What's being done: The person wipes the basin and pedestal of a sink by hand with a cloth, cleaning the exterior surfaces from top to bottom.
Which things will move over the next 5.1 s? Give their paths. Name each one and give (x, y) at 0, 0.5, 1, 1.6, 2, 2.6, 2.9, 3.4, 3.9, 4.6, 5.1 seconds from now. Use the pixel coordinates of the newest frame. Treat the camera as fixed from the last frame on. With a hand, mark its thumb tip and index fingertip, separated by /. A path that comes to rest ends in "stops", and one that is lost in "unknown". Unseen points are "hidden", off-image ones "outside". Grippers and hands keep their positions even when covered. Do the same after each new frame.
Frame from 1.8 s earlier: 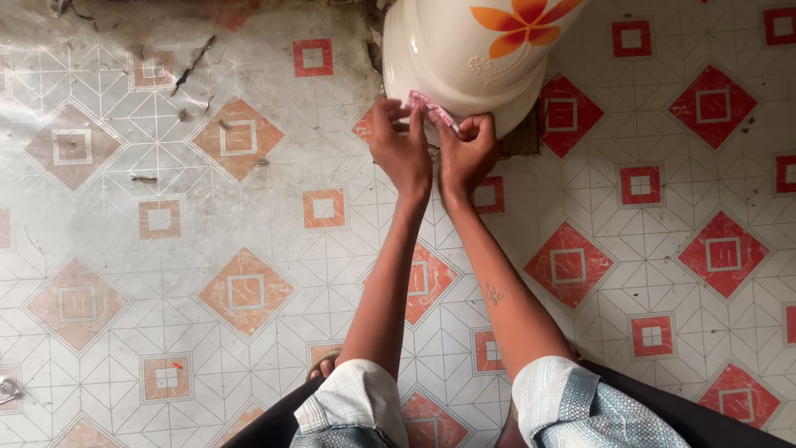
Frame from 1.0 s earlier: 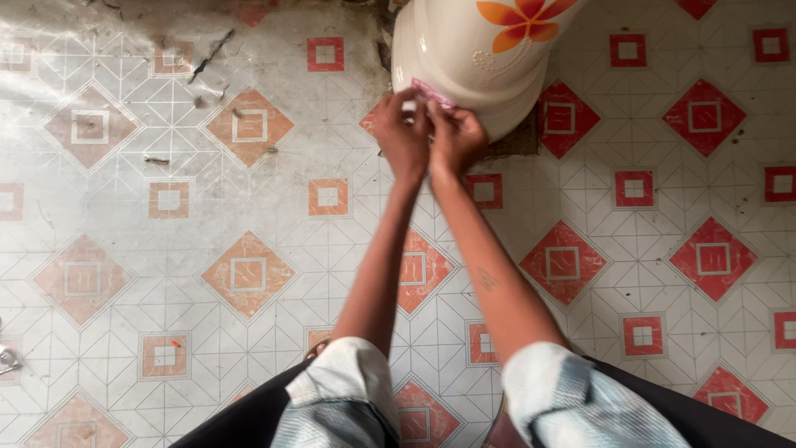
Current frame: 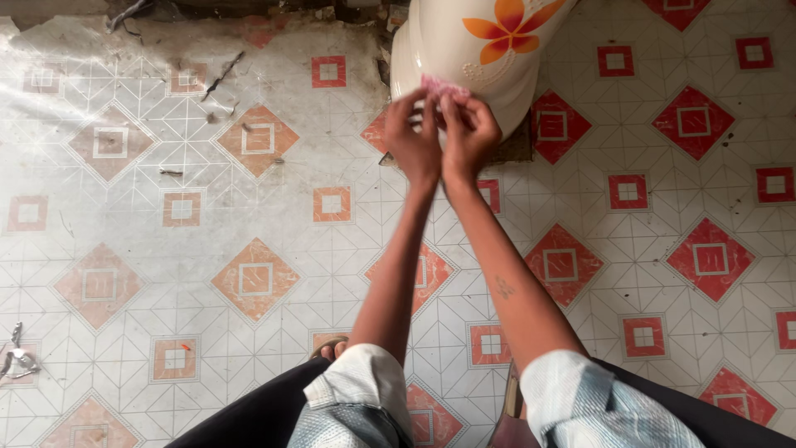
small pink and white cloth: (444, 90) (449, 86) (467, 95) (481, 24) (459, 98) (485, 106) (544, 47) (493, 111) outside outside (471, 106)
left hand: (436, 97)/(430, 90) (442, 89)/(434, 84) (455, 111)/(453, 95) (472, 52)/(465, 30) (457, 121)/(448, 87) (478, 144)/(467, 102) (512, 118)/(520, 49) (476, 158)/(485, 112) (522, 86)/outside (531, 33)/outside (453, 130)/(450, 94)
right hand: (449, 103)/(453, 101) (461, 96)/(462, 95) (474, 92)/(479, 98) (498, 40)/(500, 40) (471, 99)/(473, 101) (479, 106)/(494, 104) (527, 46)/(554, 32) (482, 109)/(504, 103) outside outside (465, 105)/(473, 114)

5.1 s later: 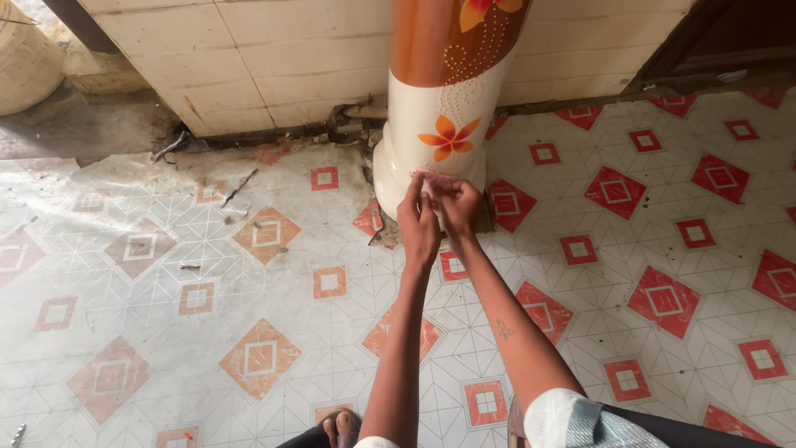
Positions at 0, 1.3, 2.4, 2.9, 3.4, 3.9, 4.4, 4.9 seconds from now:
small pink and white cloth: (435, 178) (503, 117) (504, 101) (488, 142) (472, 184) (460, 194) (450, 204) (440, 214)
left hand: (423, 192)/(419, 170) (430, 145)/(419, 119) (443, 215)/(406, 178) (441, 213)/(402, 190) (442, 207)/(403, 191) (442, 219)/(402, 195) (437, 223)/(404, 192) (433, 221)/(404, 196)
right hand: (432, 180)/(439, 186) (498, 121)/(499, 107) (504, 103)/(495, 93) (481, 143)/(490, 125) (482, 179)/(484, 157) (481, 191)/(484, 174) (491, 149)/(482, 142) (440, 216)/(457, 203)

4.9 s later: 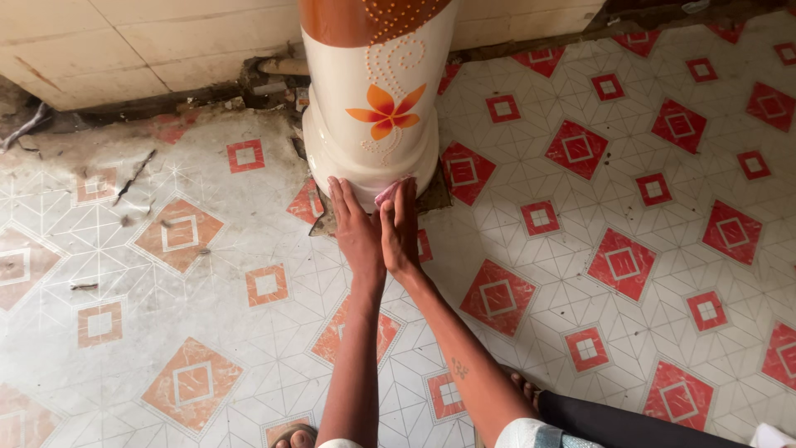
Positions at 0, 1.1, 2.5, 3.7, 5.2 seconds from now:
small pink and white cloth: (387, 194) (361, 189) (362, 165) (327, 125) (328, 156)
left hand: (380, 202)/(342, 177) (349, 232)/(336, 203) (367, 174)/(347, 160) (339, 159)/(329, 127) (338, 172)/(325, 152)
right hand: (387, 201)/(406, 176) (336, 203)/(357, 183) (379, 187)/(381, 192) (372, 168)/(427, 145) (374, 187)/(425, 149)

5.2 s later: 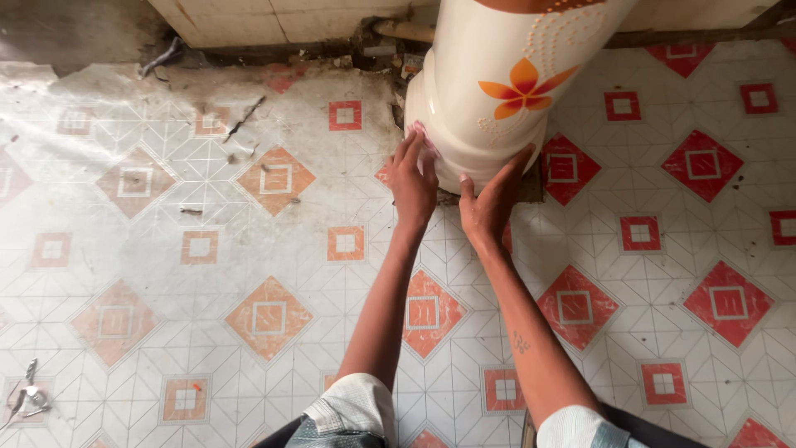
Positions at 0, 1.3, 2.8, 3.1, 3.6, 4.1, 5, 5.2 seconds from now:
small pink and white cloth: (422, 137) (492, 162) (494, 159) stops
left hand: (428, 155)/(420, 132) (477, 147)/(483, 150) (484, 144)/(495, 153) (480, 144)/(493, 150) (477, 140)/(488, 148) (482, 135)/(491, 141) stops
right hand: (462, 178)/(528, 149) (503, 163)/(502, 155) (507, 148)/(496, 145) (504, 143)/(494, 141) (500, 139)/(489, 139) stops

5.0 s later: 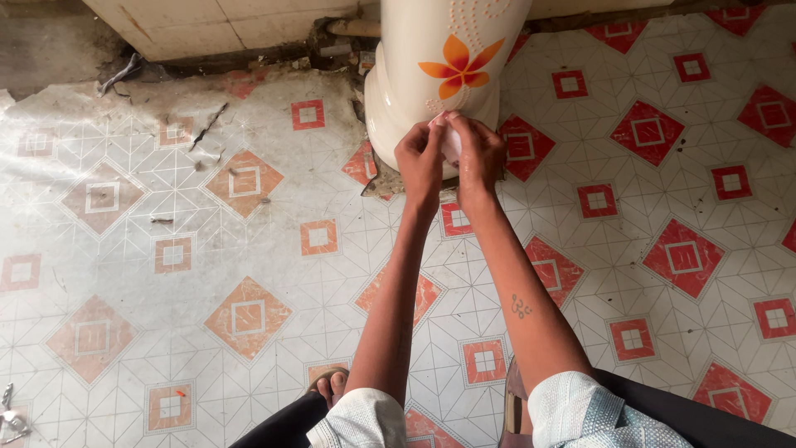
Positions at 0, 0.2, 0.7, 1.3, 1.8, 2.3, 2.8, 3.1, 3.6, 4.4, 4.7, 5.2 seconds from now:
small pink and white cloth: (449, 137) (450, 140) (449, 141) (449, 132) (463, 107) outside hidden hidden hidden hidden hidden hidden
left hand: (439, 121)/(448, 125) (439, 122)/(447, 129) (439, 123)/(449, 128) (442, 115)/(453, 123) (442, 74)/(450, 91) unknown
right hand: (457, 118)/(446, 122) (457, 118)/(448, 120) (457, 119)/(447, 122) (462, 117)/(453, 116) (472, 91)/(464, 85) unknown

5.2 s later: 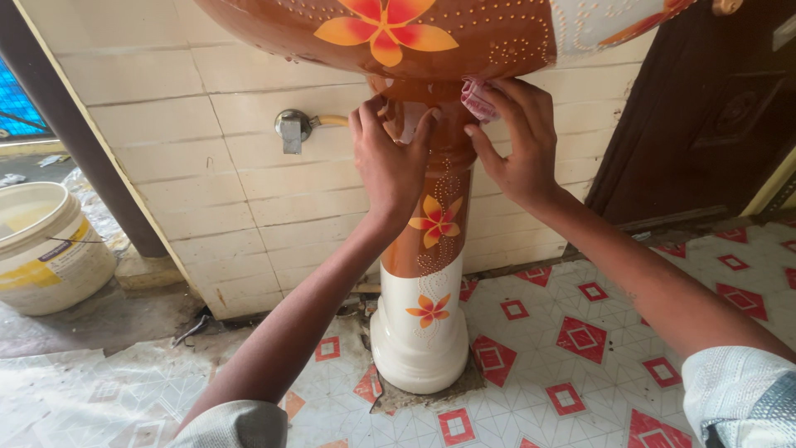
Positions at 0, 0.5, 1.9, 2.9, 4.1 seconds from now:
small pink and white cloth: (478, 100) (527, 96) (514, 89) (493, 101) (493, 113)
left hand: (433, 115)/(383, 97) (447, 126)/(375, 87) (444, 123)/(371, 84) (452, 124)/(388, 87) (441, 139)/(387, 100)
right hand: (472, 127)/(488, 89) (529, 108)/(542, 68) (523, 98)/(539, 67) (473, 135)/(488, 110) (512, 108)/(483, 89)

